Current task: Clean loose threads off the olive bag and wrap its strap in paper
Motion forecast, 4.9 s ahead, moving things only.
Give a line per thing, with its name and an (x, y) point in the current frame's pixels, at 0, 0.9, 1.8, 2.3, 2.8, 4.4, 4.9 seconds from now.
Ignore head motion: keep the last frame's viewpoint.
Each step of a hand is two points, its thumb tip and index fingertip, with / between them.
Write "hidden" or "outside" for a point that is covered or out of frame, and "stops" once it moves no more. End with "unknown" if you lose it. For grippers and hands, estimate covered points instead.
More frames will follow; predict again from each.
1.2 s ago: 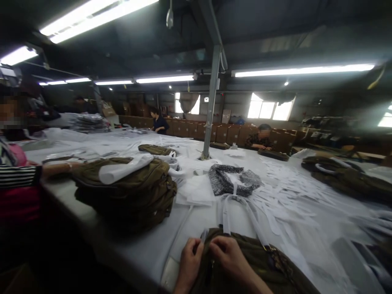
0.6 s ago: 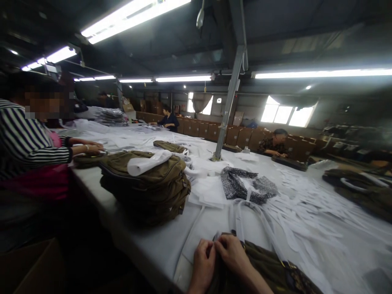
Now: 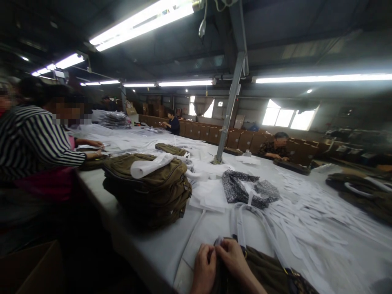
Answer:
olive bag with wrapped handles: (260, 274) (258, 274) (262, 274) (260, 273) (265, 276) outside outside
left hand: (214, 250)/(216, 254) (216, 251)/(215, 259) (214, 255)/(214, 258) (216, 252)/(217, 247) (216, 259)/(221, 256) unknown
right hand: (218, 246)/(219, 254) (217, 250)/(218, 252) (219, 251)/(217, 258) (218, 248)/(217, 254) (218, 246)/(217, 253) outside outside/(327, 287)

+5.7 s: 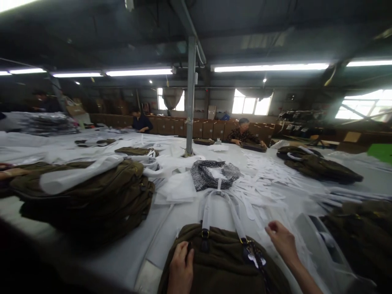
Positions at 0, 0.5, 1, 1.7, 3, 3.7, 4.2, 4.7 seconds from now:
olive bag with wrapped handles: (222, 265) (220, 265) (215, 264) (216, 259) (215, 260) (217, 258) stops
white paper strip: (263, 222) (246, 223) (194, 232) (186, 241) (185, 246) (184, 246) (184, 246) (187, 244)
left hand: (192, 250)/(194, 246) (187, 253)/(191, 251) (185, 256)/(191, 257) (187, 258)/(184, 245) (186, 254)/(189, 255) (185, 252)/(189, 252) (186, 253)/(189, 254) (189, 252)/(190, 255)
right hand: (268, 228)/(268, 226) (244, 228)/(247, 231) (193, 233)/(196, 234) (189, 242)/(187, 247) (185, 250)/(183, 250) (187, 249)/(184, 252) (189, 249)/(189, 254) (190, 249)/(188, 253)

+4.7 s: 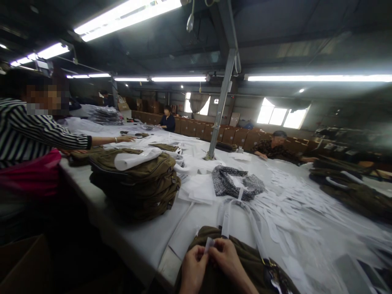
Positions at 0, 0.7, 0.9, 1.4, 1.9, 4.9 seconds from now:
white paper strip: (209, 243) (212, 244) (212, 244) (212, 246) (213, 251) hidden
left hand: (210, 251)/(210, 255) (209, 252)/(211, 257) (209, 252)/(211, 258) (209, 252)/(209, 256) (206, 270)/(216, 262) unknown
right hand: (211, 249)/(208, 252) (214, 247)/(212, 250) (213, 243)/(212, 250) (212, 248)/(211, 251) (211, 244)/(215, 255) outside

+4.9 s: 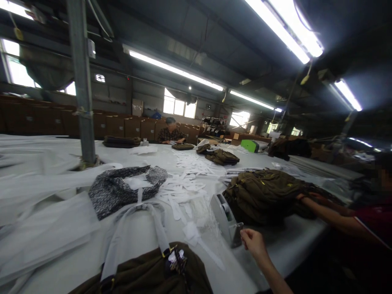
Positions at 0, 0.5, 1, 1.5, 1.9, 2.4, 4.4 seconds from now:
right hand: (241, 232)/(241, 239) (175, 283)/(175, 286) outside outside outside outside unknown

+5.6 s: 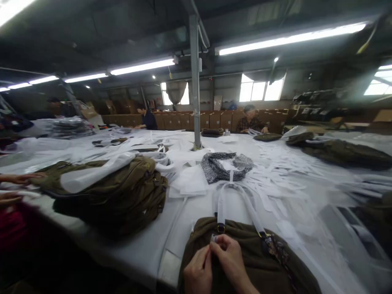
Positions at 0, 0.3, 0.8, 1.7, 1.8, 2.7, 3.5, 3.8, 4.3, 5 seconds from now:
olive bag with wrapped handles: (248, 261) (247, 262) (248, 271) (227, 269) (225, 269) (229, 267) (229, 260) (229, 256) (231, 260) (231, 253)
white paper strip: (214, 238) (214, 237) (210, 235) (194, 230) (193, 228) (192, 230) (204, 234) (198, 227) hidden hidden
left hand: (208, 253)/(212, 247) (209, 255)/(212, 249) (209, 248)/(205, 239) (194, 237)/(187, 230) (195, 237)/(187, 230) (196, 241)/(187, 234) (211, 248)/(207, 229) (206, 240)/(207, 233) (221, 248)/(223, 245) (219, 243)/(221, 243)
right hand: (211, 242)/(212, 244) (213, 241)/(213, 245) (221, 231)/(216, 235) (268, 265)/(259, 262) (267, 262)/(258, 263) (248, 264)/(238, 266) (242, 248)/(242, 256) (239, 249)/(239, 251) (236, 266)/(237, 271) (238, 265)/(234, 272)

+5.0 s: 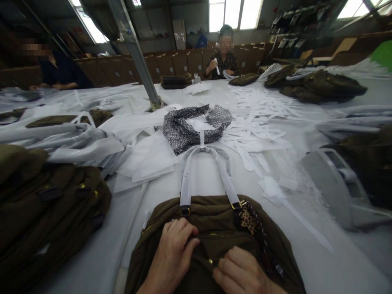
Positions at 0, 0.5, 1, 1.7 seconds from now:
olive bag with wrapped handles: (211, 249) (208, 278) (199, 266) (203, 266)
right hand: (221, 272)/(216, 277) (233, 267)/(225, 263) (249, 217)/(249, 211) (254, 218)/(247, 228)

